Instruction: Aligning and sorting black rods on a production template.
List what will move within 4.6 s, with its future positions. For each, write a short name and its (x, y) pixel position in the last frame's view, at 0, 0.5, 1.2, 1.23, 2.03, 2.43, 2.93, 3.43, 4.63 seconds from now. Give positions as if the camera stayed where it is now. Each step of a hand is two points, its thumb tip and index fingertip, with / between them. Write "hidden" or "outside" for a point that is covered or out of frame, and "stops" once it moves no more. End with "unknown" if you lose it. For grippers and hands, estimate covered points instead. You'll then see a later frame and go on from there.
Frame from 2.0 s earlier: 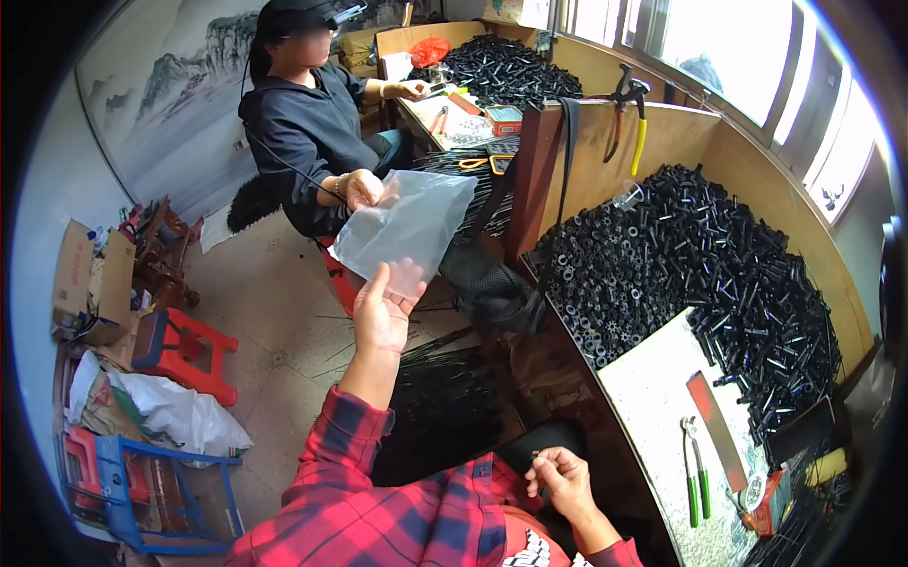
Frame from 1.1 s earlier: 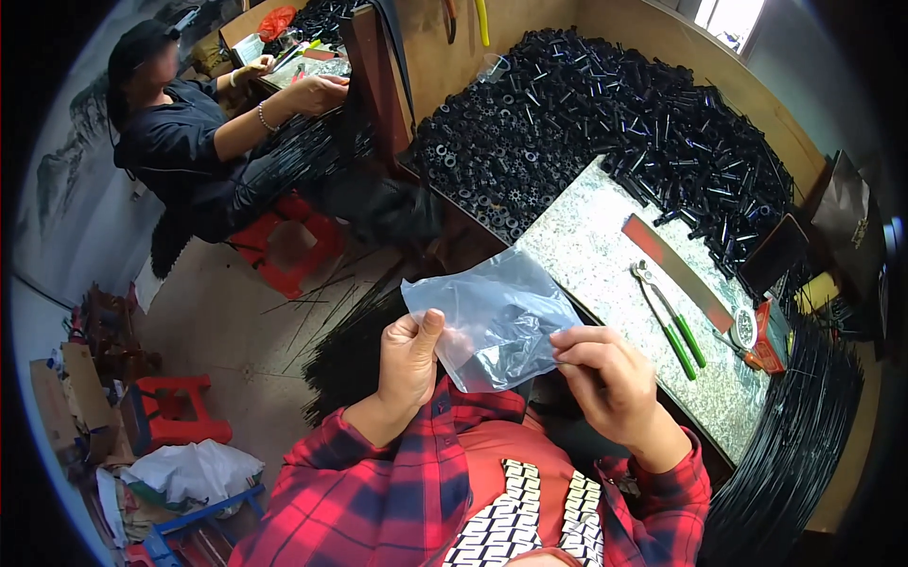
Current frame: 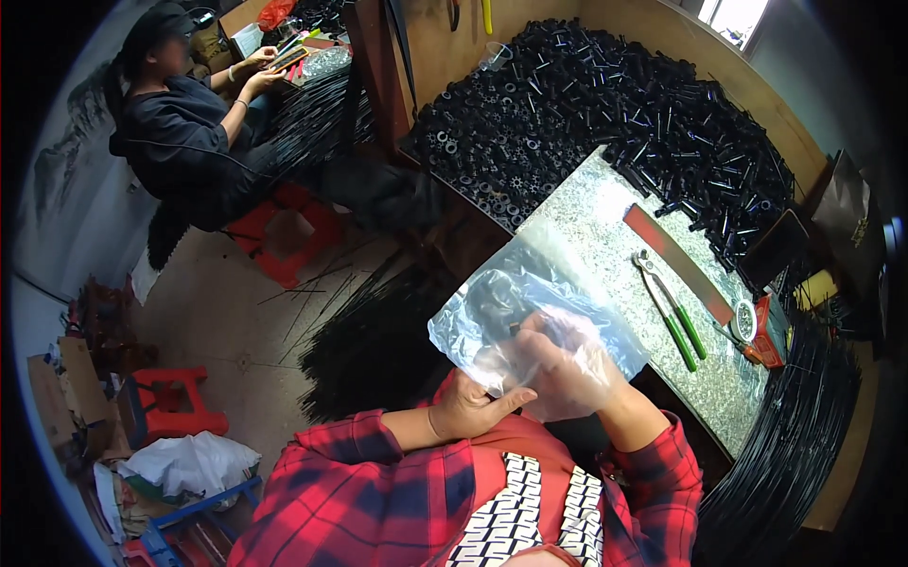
clear plastic bag: (536, 325) (541, 343) (547, 355) (547, 355) (548, 357) (558, 364) (561, 364) (562, 361) (551, 329)
small black memory card: hidden hidden (526, 312) (525, 311) (511, 322) (511, 337) (510, 338) hidden (492, 327)
left hand: (530, 394)/(530, 373) (540, 414)/(543, 389) (524, 398)/(536, 372) (514, 385)/(526, 362) (500, 332)/(517, 327) (506, 346)/(525, 335) (503, 347)/(524, 336) (502, 348)/(521, 338) (497, 337)/(506, 312)
right hand: (527, 347)/(526, 340) (527, 322)/(527, 336) (535, 324)/(536, 332) (535, 324)/(535, 333) (525, 325)/(522, 337) (521, 340)/(523, 350) (523, 346)/(524, 349) (535, 343)/(527, 334) (600, 362)/(619, 290)

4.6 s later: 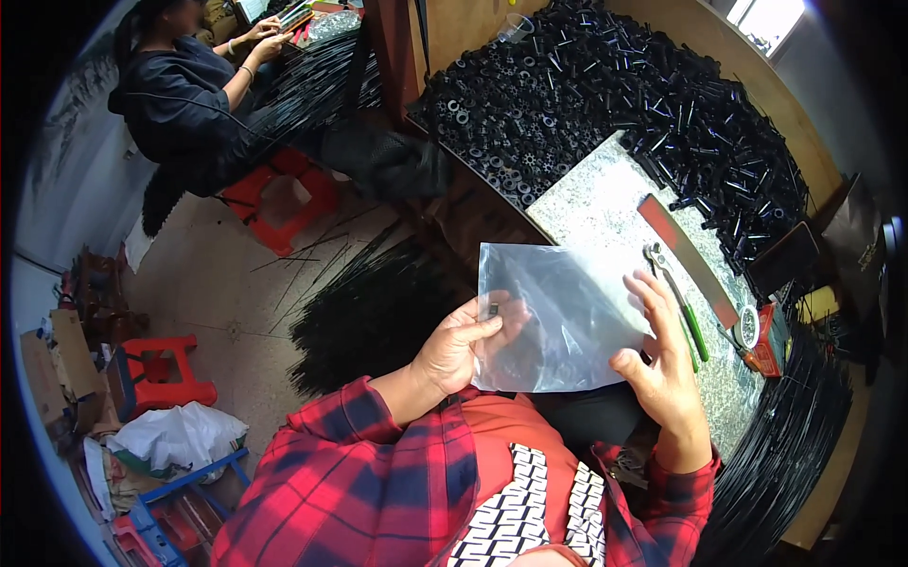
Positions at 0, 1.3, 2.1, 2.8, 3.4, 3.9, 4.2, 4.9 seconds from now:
clear plastic bag: (556, 318) (520, 355) (514, 370) (530, 355) (545, 353) (564, 326) (571, 332) (575, 366)
left hand: (497, 321)/(508, 295) (463, 355)/(474, 344) (459, 371)/(464, 358) (481, 336)/(489, 330) (495, 329)/(505, 318) (508, 308)/(523, 293) (509, 309)/(523, 297) (506, 314)/(523, 306)
right hand: (610, 360)/(632, 283) (570, 368)/(563, 367) (568, 378)/(562, 401) (592, 379)/(587, 384) (595, 365)/(610, 310) (621, 344)/(623, 340) (629, 329)/(657, 270) (650, 336)/(646, 332)

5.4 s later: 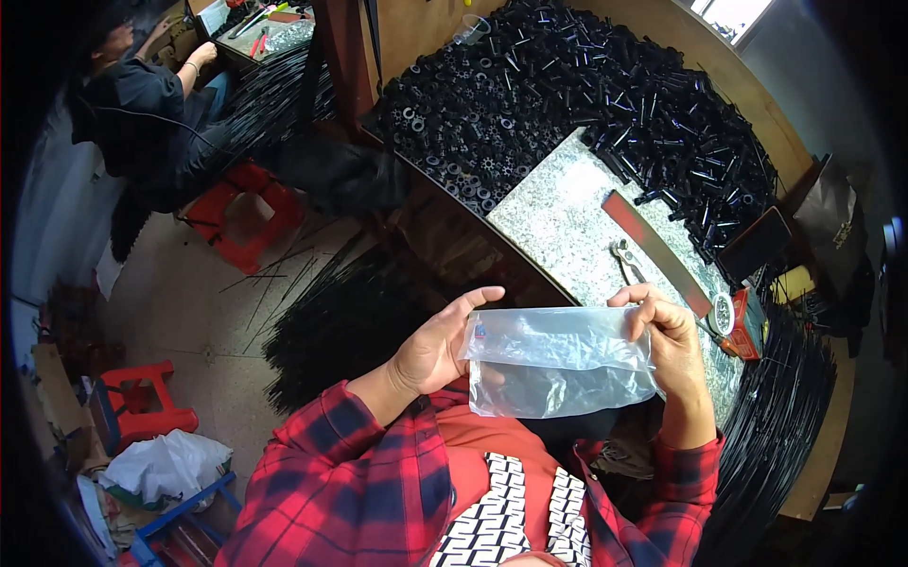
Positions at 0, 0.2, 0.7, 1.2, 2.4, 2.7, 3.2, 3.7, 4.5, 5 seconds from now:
clear plastic bag: (558, 360) (564, 356) (568, 348) (567, 338) (543, 316) (542, 321) (552, 313) (537, 282) (500, 212) (516, 215)
small black memory card: (480, 332) (481, 332) (486, 334) (485, 328) hidden hidden hidden hidden (471, 279) hidden
left hand: (458, 301)/(502, 297) (490, 335)/(509, 311) (494, 345)/(510, 328) (495, 344)/(509, 327) (469, 312)/(483, 303) (466, 312)/(479, 300) (439, 310)/(463, 294) (480, 343)/(463, 245) (483, 221)/(482, 210) (495, 227)/(510, 218)
right hand: (629, 325)/(634, 341) (631, 319)/(638, 337) (628, 304)/(633, 320) (628, 304)/(634, 320) (604, 310)/(610, 260) (604, 313)/(600, 298) (616, 303)/(613, 298) (600, 250)/(588, 243) (594, 199)/(563, 150) (505, 260)/(503, 217)

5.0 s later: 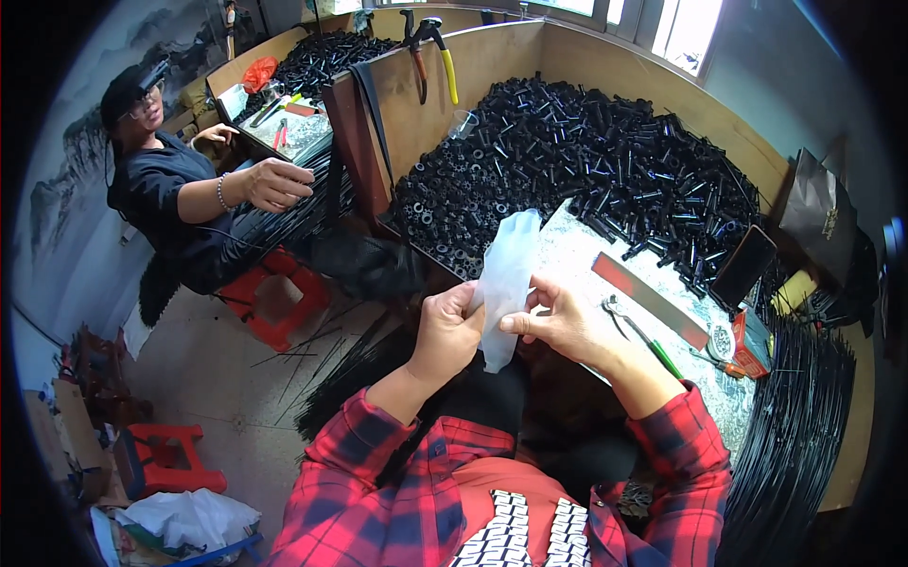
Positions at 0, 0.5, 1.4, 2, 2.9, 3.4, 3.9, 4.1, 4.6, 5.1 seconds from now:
clear plastic bag: (505, 288) (503, 289) (482, 315) (426, 305) (338, 275) (204, 101) (204, 101) (204, 101) hidden hidden
left hand: (495, 299)/(506, 290) (495, 310)/(508, 298) (477, 320)/(497, 312) (419, 280)/(430, 258) (312, 262)/(297, 258) (289, 250)/(271, 249) (381, 304)/(372, 296) (396, 313)/(386, 304) (406, 322)/(397, 313) (411, 323)/(401, 315)
right hand: (503, 325)/(501, 290) (503, 312)/(500, 287) (478, 294)/(471, 269) (452, 334)/(419, 301) (420, 370)/(395, 324) (448, 384)/(431, 343) (486, 411)/(480, 380) (492, 415)/(487, 389) (491, 417)/(487, 392) (490, 417)/(485, 397)

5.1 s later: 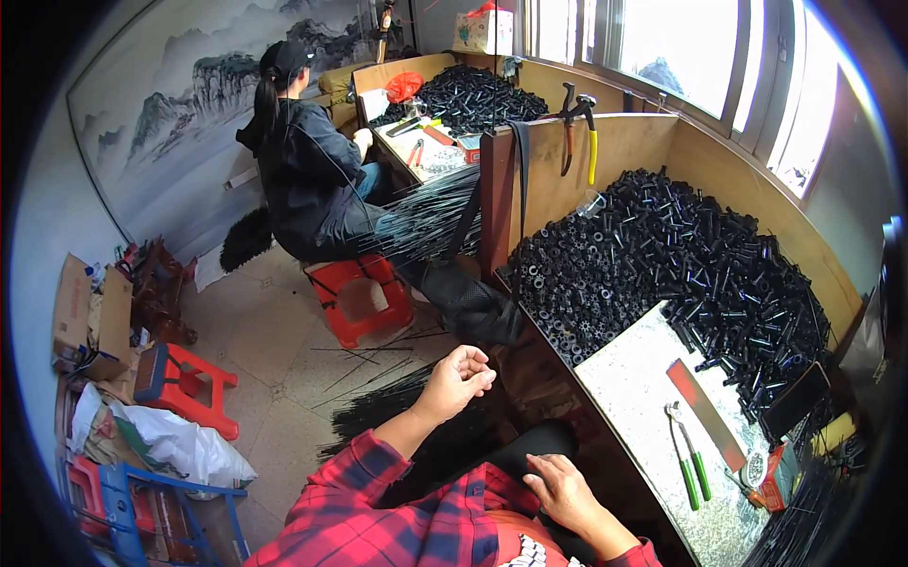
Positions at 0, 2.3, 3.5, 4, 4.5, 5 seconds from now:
left hand: (491, 373)/(485, 362) (547, 481)/(553, 474) stops
right hand: (529, 478)/(532, 459) (797, 423)/(815, 422) (785, 391)/(821, 405) (784, 391)/(820, 404) (792, 391)/(822, 412) (788, 393)/(823, 412)

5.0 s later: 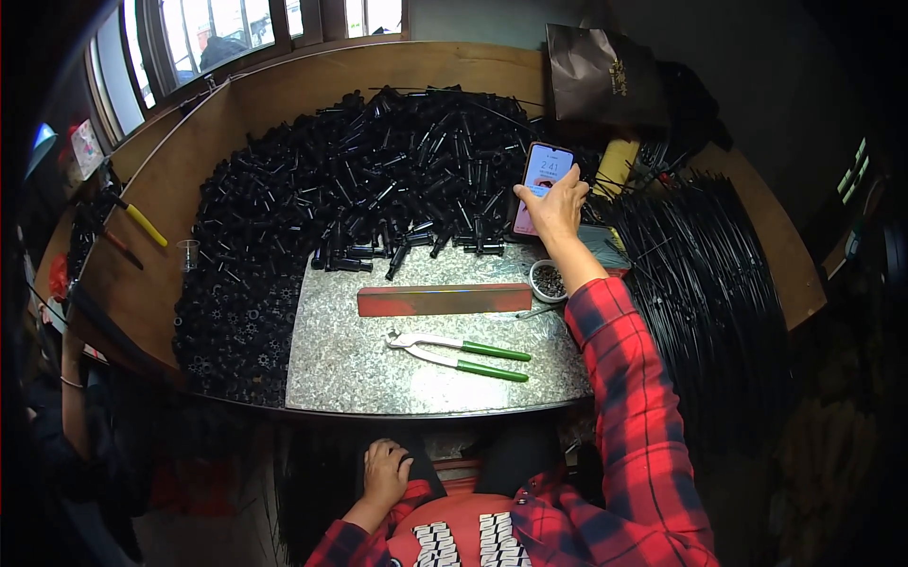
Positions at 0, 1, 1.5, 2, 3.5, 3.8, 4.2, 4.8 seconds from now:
green-handled pincers: (458, 354) (458, 354) (460, 347) (556, 350) (568, 351) stops
bunch of thin black rods: hidden hidden hidden hidden (746, 256) (763, 250) (803, 225) (780, 165)
left hand: (409, 462)/(405, 454) (409, 459)/(404, 452) (450, 505)/(457, 494) (444, 491)/(441, 494) outside outside outside outside/(590, 554)
right hand: (519, 190)/(580, 167) (487, 284)/(482, 257) (472, 360)/(469, 351) (556, 350)/(552, 341) (755, 274)/(757, 274) (770, 258)/(770, 258) (808, 229)/(808, 228) (803, 203)/(806, 204)

